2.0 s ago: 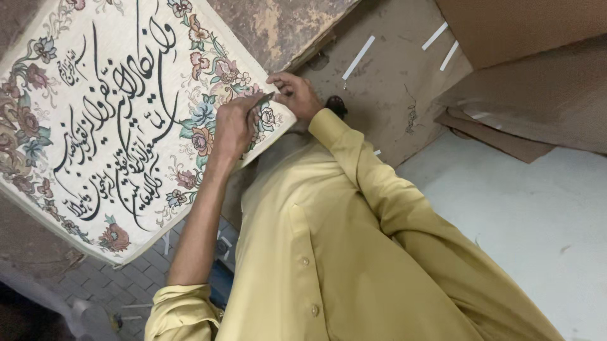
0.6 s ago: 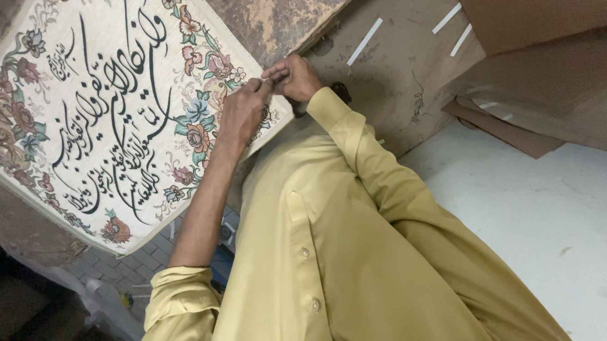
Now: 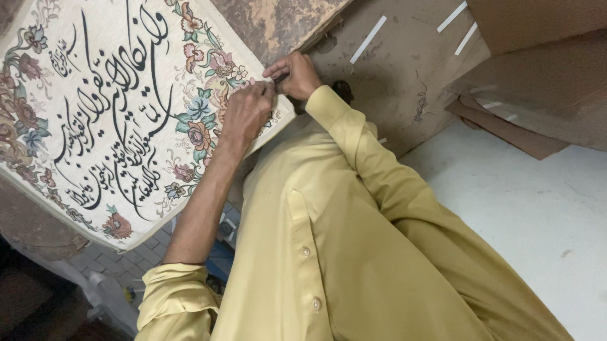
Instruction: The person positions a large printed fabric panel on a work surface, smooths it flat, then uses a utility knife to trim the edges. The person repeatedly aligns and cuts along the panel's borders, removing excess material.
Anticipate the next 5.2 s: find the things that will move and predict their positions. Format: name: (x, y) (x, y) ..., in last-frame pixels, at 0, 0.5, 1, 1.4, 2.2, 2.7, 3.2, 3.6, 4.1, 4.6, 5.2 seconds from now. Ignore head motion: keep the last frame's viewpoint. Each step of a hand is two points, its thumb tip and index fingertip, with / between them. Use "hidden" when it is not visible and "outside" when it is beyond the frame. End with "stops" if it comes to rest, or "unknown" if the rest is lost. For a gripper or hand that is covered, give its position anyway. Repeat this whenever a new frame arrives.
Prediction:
utility knife: (276, 82) (277, 80) (275, 83) (273, 83) (257, 88) (261, 92) (262, 92) (259, 101) (260, 105) stops
left hand: (269, 92)/(269, 86) (271, 90)/(269, 86) (265, 91)/(264, 90) (261, 97)/(260, 99) (251, 104)/(258, 97) (259, 101)/(261, 98) (258, 104)/(258, 104) (265, 113)/(263, 104) (270, 113)/(263, 104) (273, 114)/(267, 108) (276, 115)/(269, 108)
right hand: (277, 86)/(266, 73) (279, 86)/(266, 74) (278, 88)/(267, 73) (279, 89)/(268, 72) (266, 99)/(263, 73) (266, 96)/(264, 73) (268, 99)/(264, 71) stops

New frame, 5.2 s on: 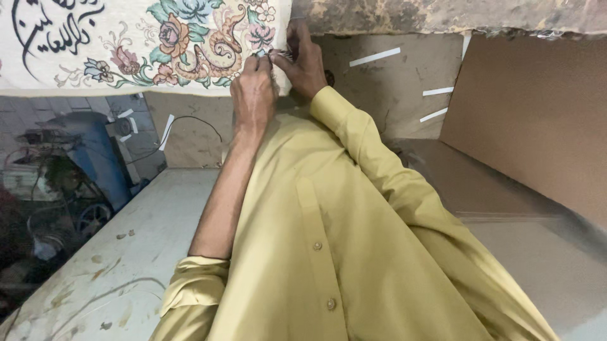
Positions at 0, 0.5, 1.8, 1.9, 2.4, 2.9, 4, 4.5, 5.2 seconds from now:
floral calligraphy fabric panel: (128, 30) (128, 30) (128, 30) (128, 30) outside outside outside stops
utility knife: (261, 57) (262, 57) (263, 88) (241, 83) (200, 56) (216, 58) (261, 60) hidden hidden
cream fabric border strip: hidden hidden hidden hidden hidden hidden (238, 71) (257, 67) (255, 64)
left hand: (268, 74)/(267, 61) (266, 77)/(268, 65) (252, 104)/(254, 90) (234, 97)/(234, 83) (186, 64)/(186, 51) (196, 54)/(207, 50) (254, 64)/(265, 61) (265, 64)/(263, 58) (262, 64)/(264, 56)
right hand: (273, 55)/(290, 35) (274, 53)/(291, 29) (289, 55)/(299, 37) (291, 57)/(299, 36) (270, 68)/(270, 66) (270, 61)/(274, 61) (260, 65)/(266, 63) stops

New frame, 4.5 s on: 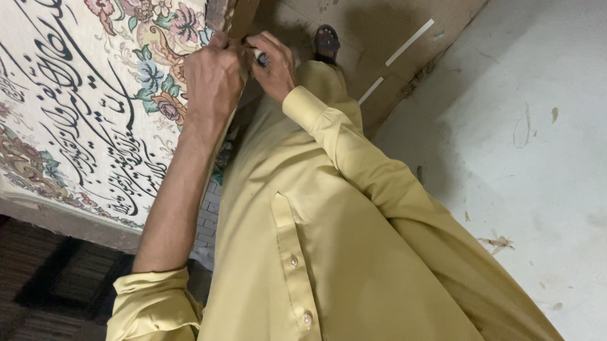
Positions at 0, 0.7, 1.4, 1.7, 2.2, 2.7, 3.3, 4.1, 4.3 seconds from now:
utility knife: hidden hidden hidden (232, 56) (236, 52) (216, 56) (226, 68) stops
cream fabric border strip: (250, 59) (246, 59) (251, 61) (243, 63) (247, 59) (241, 73) (239, 81) stops
left hand: (240, 48)/(234, 47) (237, 52)/(230, 44) (230, 55)/(234, 51) (220, 68)/(229, 52) (220, 76)/(229, 60) (201, 75)/(207, 66) (224, 80)/(222, 68) (220, 90)/(222, 82) (219, 89)/(223, 80)
right hand: (251, 56)/(248, 41) (247, 55)/(246, 42) (250, 54)/(247, 43) (246, 50)/(248, 44) (247, 49)/(251, 43) (250, 51)/(252, 43) (238, 73)/(242, 64) stops

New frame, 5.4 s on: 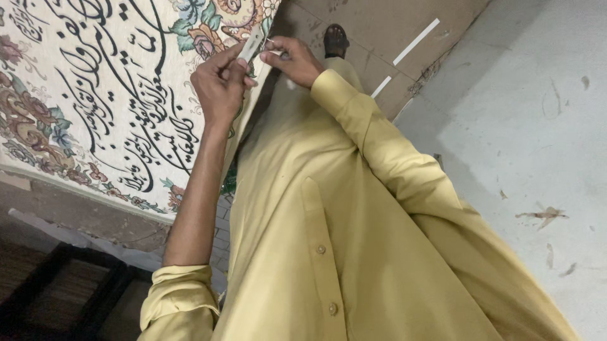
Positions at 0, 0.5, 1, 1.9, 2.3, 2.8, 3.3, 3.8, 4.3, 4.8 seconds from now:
utility knife: (249, 47) (260, 49) (258, 55) (254, 64) (243, 88) (235, 120) (233, 124) (238, 119) (232, 137) (227, 153)
cream fabric border strip: (262, 68) (268, 60) (277, 56) (267, 66) (265, 73) (271, 85) (242, 128) (249, 122) (255, 118) (248, 132)
left hand: (240, 61)/(242, 43) (251, 62)/(255, 47) (257, 57)/(255, 50) (248, 81)/(249, 76) (237, 104)/(240, 95) (225, 135)/(231, 125) (226, 135)/(228, 124) (232, 128)/(232, 123) (232, 131)/(235, 127) (213, 170)/(222, 158)
right hand: (262, 56)/(266, 53) (263, 58)/(268, 52) (269, 55)/(268, 47) (269, 54)/(273, 49) (274, 55)/(278, 50) (285, 64)/(288, 49) (238, 125)/(239, 124) (243, 123)/(247, 120) (248, 118)/(251, 113) (255, 118)/(258, 113)

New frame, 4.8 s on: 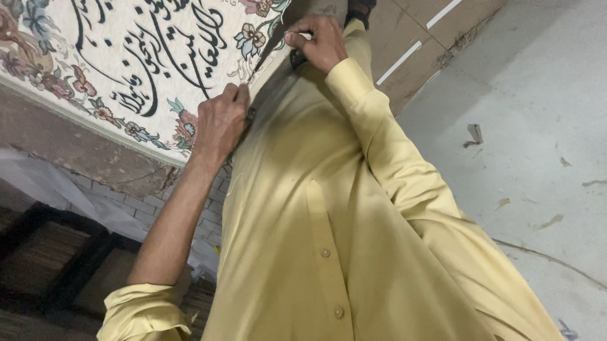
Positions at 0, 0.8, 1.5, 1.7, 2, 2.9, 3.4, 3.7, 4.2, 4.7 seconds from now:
utility knife: (249, 81) (239, 98) (235, 105) (231, 117) (226, 128) (221, 137) (218, 141) (213, 153) (204, 161) (209, 162)
cream fabric border strip: (277, 57) (247, 105) (252, 95) (252, 100) (249, 108) (239, 126) (235, 134) (234, 136) (254, 113) (233, 141)
left hand: (229, 100)/(242, 88) (228, 116)/(233, 98) (227, 118)/(232, 111) (214, 138)/(222, 125) (215, 137)/(219, 130) (214, 137)/(221, 128) (209, 156)/(213, 151) (201, 167)/(208, 155) (200, 172)/(203, 164) (208, 172)/(208, 160)
right hand: (288, 38)/(291, 33) (248, 101)/(248, 97) (257, 89)/(259, 89) (260, 87)/(263, 85) (257, 95)/(262, 79) (234, 129)/(237, 123) (237, 129)/(241, 125) (239, 127)/(242, 122) (225, 153)/(227, 131) (220, 160)/(223, 165)

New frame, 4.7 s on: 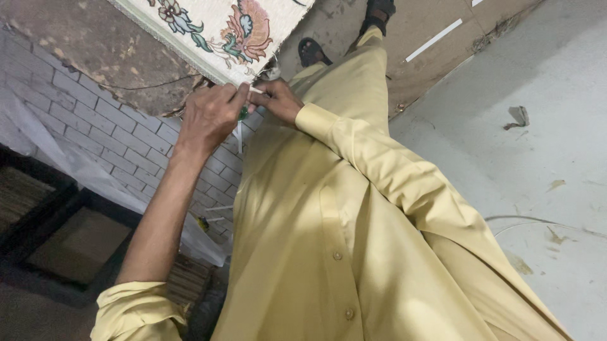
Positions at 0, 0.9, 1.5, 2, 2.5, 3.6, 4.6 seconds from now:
floral calligraphy fabric panel: (216, 23) (216, 23) (216, 23) (216, 23) outside outside outside
utility knife: (247, 87) (221, 101) (206, 109) (197, 106) outside outside outside
cream fabric border strip: (268, 76) (297, 62) (286, 70) (303, 59) hidden hidden hidden
left hand: (242, 100)/(246, 84) (238, 106)/(245, 91) (210, 127)/(218, 114) (197, 127)/(203, 114) outside outside outside
right hand: (250, 95)/(250, 104) (257, 100)/(261, 102) (262, 102)/(266, 105) (286, 92)/(284, 76) outside outside outside

